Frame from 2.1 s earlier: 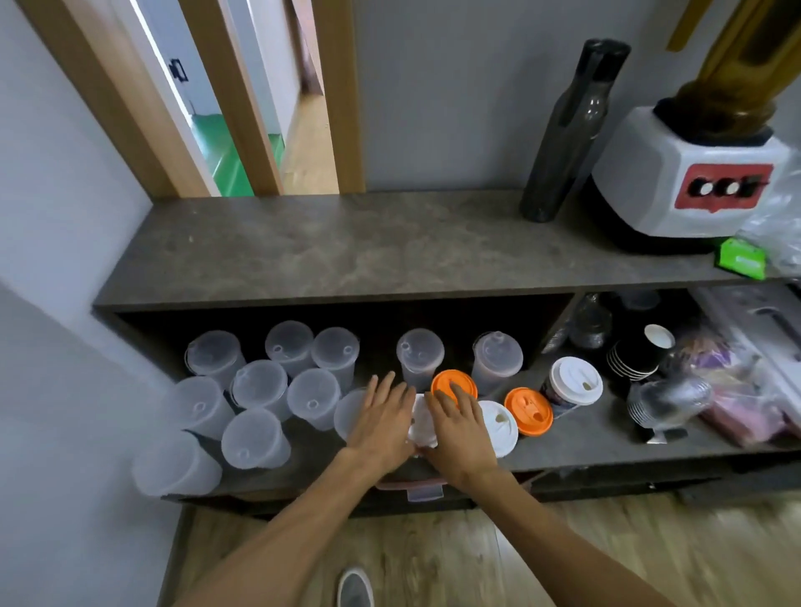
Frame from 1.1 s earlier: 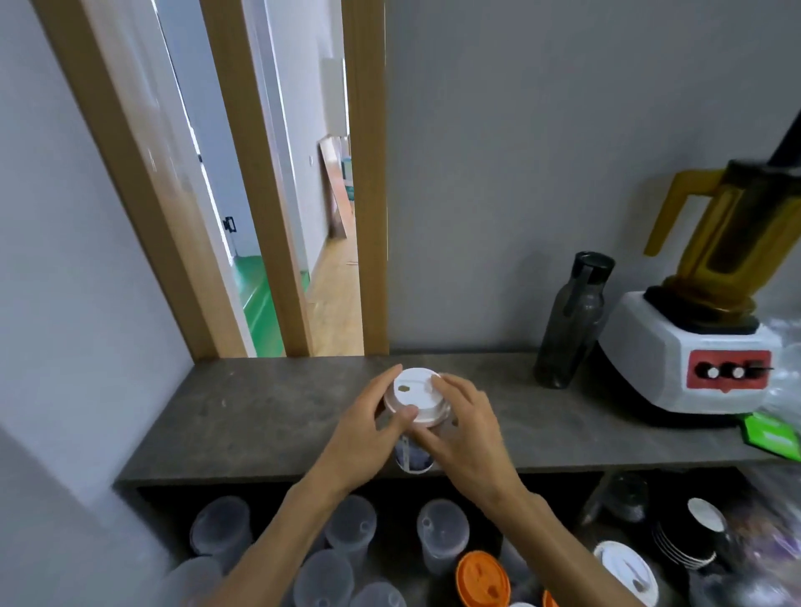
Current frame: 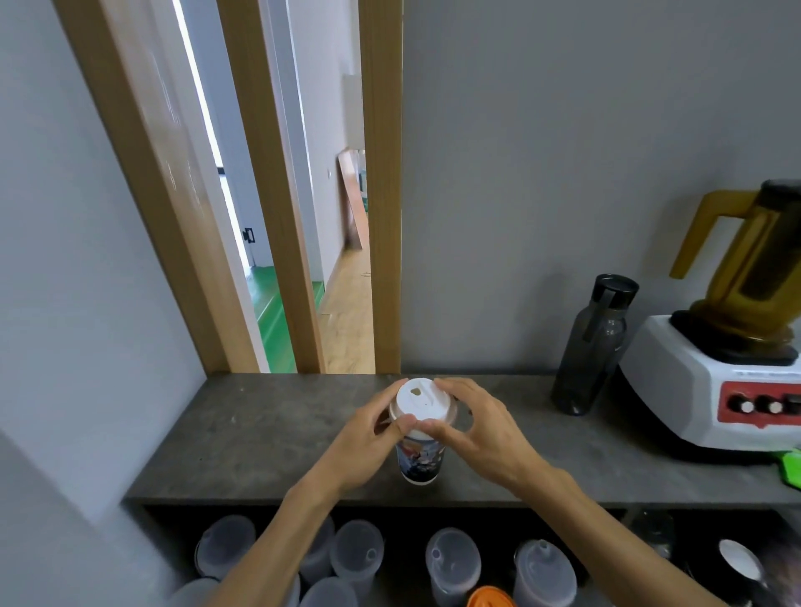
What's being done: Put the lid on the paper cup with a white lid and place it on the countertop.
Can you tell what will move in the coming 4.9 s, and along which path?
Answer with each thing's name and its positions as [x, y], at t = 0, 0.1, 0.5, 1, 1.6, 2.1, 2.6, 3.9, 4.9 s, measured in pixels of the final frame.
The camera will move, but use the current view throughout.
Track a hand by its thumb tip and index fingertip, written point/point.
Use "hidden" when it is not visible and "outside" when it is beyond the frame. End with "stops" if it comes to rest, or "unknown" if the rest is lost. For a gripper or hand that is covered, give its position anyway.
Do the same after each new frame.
printed paper cup with white lid: [421, 431] [421, 431] [424, 431] [425, 431] [424, 434] [410, 427] [233, 369] [227, 366] [227, 366]
printed paper cup with white lid: hidden hidden hidden hidden hidden hidden hidden outside [376, 414]
left hand: [417, 417]/[414, 381] [418, 419]/[415, 382] [416, 416]/[411, 382] [434, 426]/[408, 379] [401, 391]/[405, 398] [440, 423]/[394, 378] [255, 345]/[203, 338] outside [394, 423]/[361, 381]
right hand: [420, 420]/[435, 378] [427, 422]/[439, 380] [449, 421]/[447, 397] [445, 426]/[447, 389] [442, 428]/[444, 390] [423, 464]/[438, 394] [470, 513]/[472, 476] outside [411, 357]/[404, 363]

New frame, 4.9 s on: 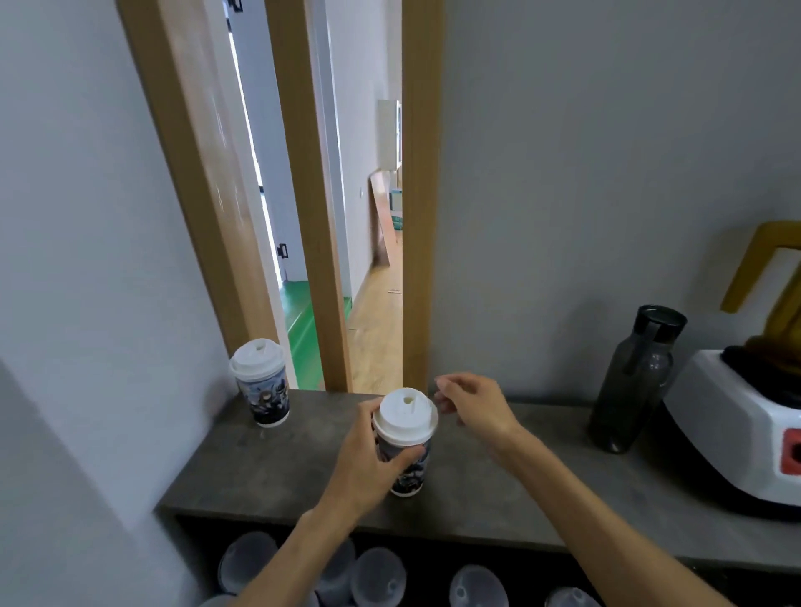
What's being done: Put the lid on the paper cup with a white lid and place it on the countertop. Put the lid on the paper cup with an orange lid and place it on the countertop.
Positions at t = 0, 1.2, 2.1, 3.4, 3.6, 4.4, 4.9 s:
printed paper cup with white lid: [405, 439] [407, 440] [408, 442] [365, 398] [334, 373] [319, 384] [319, 384]
left hand: [424, 451]/[391, 405] [424, 459]/[391, 405] [379, 415]/[387, 413] [388, 380]/[343, 356] [352, 352]/[310, 343] [469, 523]/[463, 489] outside
right hand: [442, 383]/[435, 389] [422, 441]/[422, 404] [400, 482]/[431, 401] [402, 502]/[422, 448] [407, 512]/[419, 462] [490, 572]/[491, 533] outside

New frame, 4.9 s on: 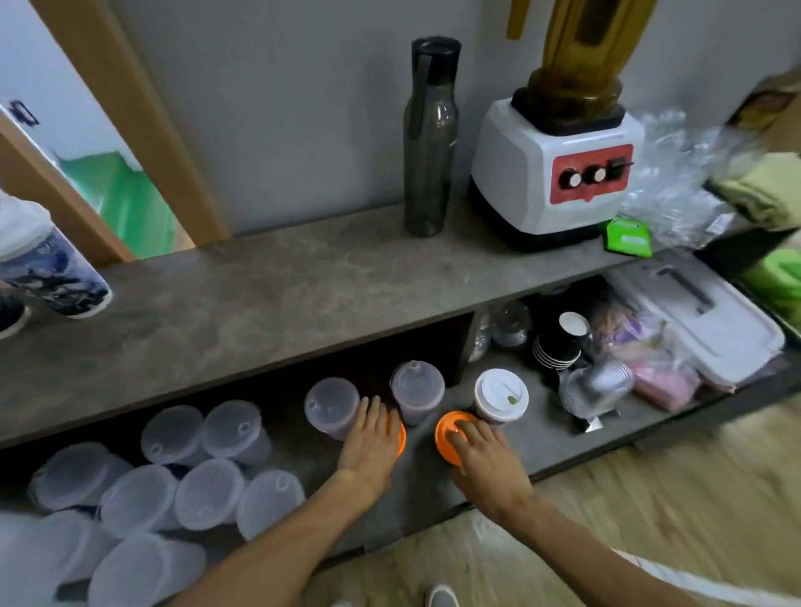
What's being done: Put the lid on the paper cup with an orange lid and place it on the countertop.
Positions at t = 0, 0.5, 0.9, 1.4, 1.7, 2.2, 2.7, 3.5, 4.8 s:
black paper cup with orange lid: [396, 439] [386, 440] [211, 325] [191, 307] [176, 317] [174, 321] [179, 321] [169, 332] [159, 333]
black paper cup with orange lid: [453, 438] [444, 440] [326, 317] [295, 273] [300, 268] [318, 270] stops
left hand: [386, 457]/[392, 402] [365, 504]/[382, 426] [228, 369]/[198, 273] [214, 327]/[173, 280] [188, 331]/[139, 267] [175, 333]/[150, 280] [178, 324]/[150, 281] [175, 335]/[145, 268] [152, 333]/[131, 293]
right hand: [460, 506]/[456, 457] [464, 478]/[452, 445] [332, 366]/[300, 280] [294, 295]/[279, 235] [292, 297]/[274, 239] [204, 280]/[209, 301] [208, 292]/[200, 285] [200, 315]/[191, 291] [182, 314]/[182, 282]

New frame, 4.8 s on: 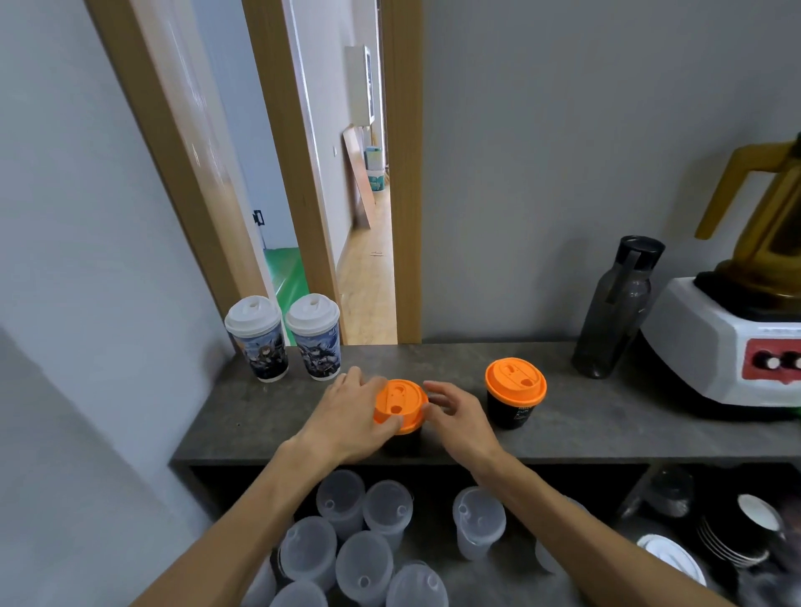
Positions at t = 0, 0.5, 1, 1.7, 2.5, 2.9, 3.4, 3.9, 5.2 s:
black paper cup with orange lid: [400, 413] [405, 415] [399, 414] [389, 342] [379, 345] stops
left hand: [405, 413]/[389, 379] [408, 420]/[390, 387] [406, 433]/[393, 376] [405, 347]/[370, 324] [514, 392]/[503, 383] [522, 402]/[503, 361] [511, 400]/[492, 356] [487, 392]/[478, 380] [480, 489]/[481, 420]
right hand: [422, 404]/[422, 379] [428, 412]/[426, 392] [422, 409]/[416, 390] [471, 435]/[462, 432] [546, 384]/[537, 367] [537, 369]/[523, 367] [511, 416]/[518, 360] [493, 411]/[515, 357] [531, 409]/[520, 364]

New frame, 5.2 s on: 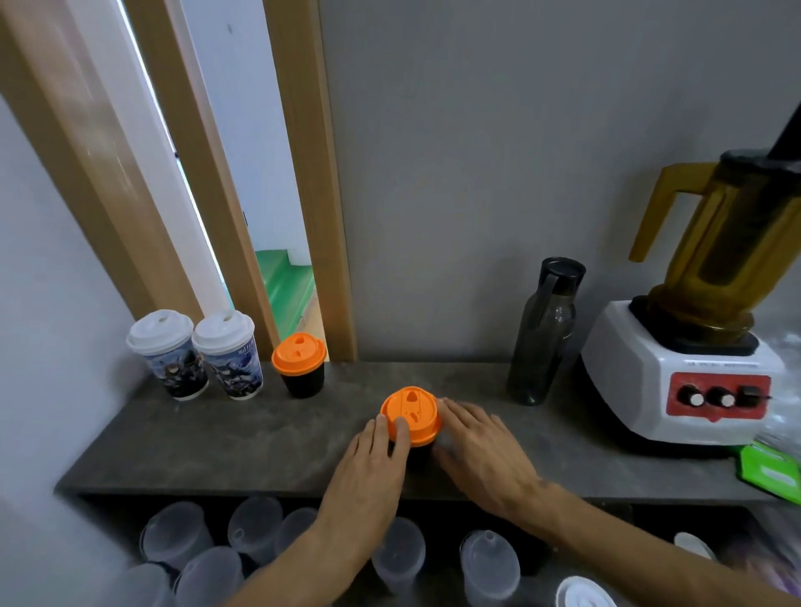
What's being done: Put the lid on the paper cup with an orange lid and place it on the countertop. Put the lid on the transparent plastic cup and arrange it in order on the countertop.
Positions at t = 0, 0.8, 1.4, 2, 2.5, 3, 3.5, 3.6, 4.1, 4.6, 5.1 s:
black paper cup with orange lid: [411, 422] [413, 419] [344, 370] [357, 354] stops
transparent plastic cup with lid: [399, 553] [399, 553] [399, 553] [399, 553] [399, 553] [399, 553] [399, 557] [401, 565] [429, 417] [426, 405] [427, 404]
left hand: [375, 530]/[388, 451] [387, 519]/[393, 440] [344, 428]/[352, 381] [327, 418]/[338, 375] [311, 445]/[326, 403] [363, 541]/[374, 530] [400, 596]/[393, 538] [402, 606]/[394, 547] [424, 436]/[406, 361] [442, 390]/[421, 340] [438, 391]/[426, 337]
right hand: [436, 442]/[433, 391] [420, 457]/[436, 412] [368, 383]/[378, 356] [341, 378]/[370, 332] [347, 383]/[374, 330] [408, 533]/[404, 523] [408, 579]/[410, 533] [403, 591]/[408, 542] [423, 439]/[445, 372] [462, 396]/[457, 392] [436, 354]/[442, 369]

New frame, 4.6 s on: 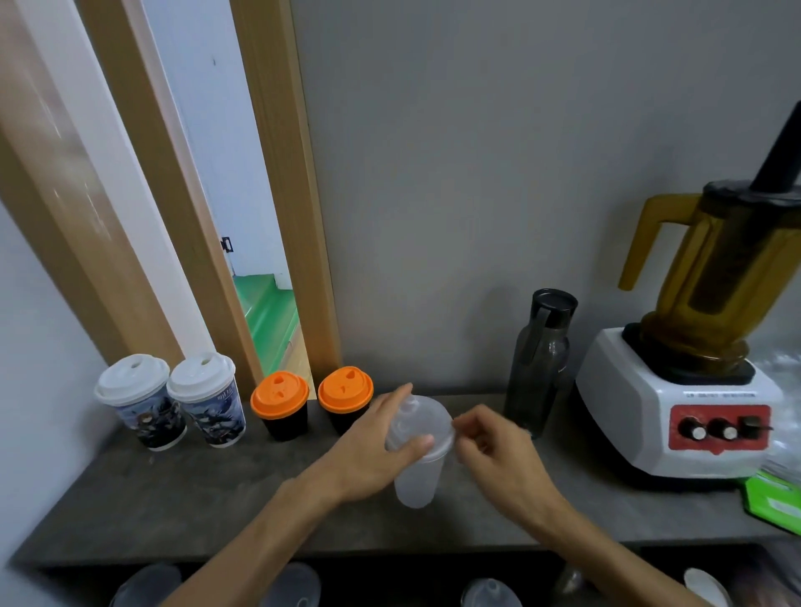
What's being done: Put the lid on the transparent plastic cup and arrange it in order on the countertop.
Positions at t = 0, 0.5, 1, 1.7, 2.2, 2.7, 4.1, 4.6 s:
transparent plastic cup with lid: [419, 451] [420, 448] [420, 450] [418, 449] [418, 445] [415, 449] [426, 421] [416, 387]
left hand: [435, 436]/[411, 379] [431, 437]/[416, 376] [428, 439]/[416, 376] [424, 445]/[389, 391] [417, 452]/[390, 396] [391, 437]/[396, 408] [449, 416]/[415, 363] [439, 376]/[408, 339]
right hand: [457, 440]/[451, 437] [428, 393]/[434, 409] [442, 414]/[435, 407] [432, 449]/[435, 417] [403, 488]/[424, 407] [404, 483]/[426, 402] [409, 494]/[434, 444] [455, 502]/[477, 446]

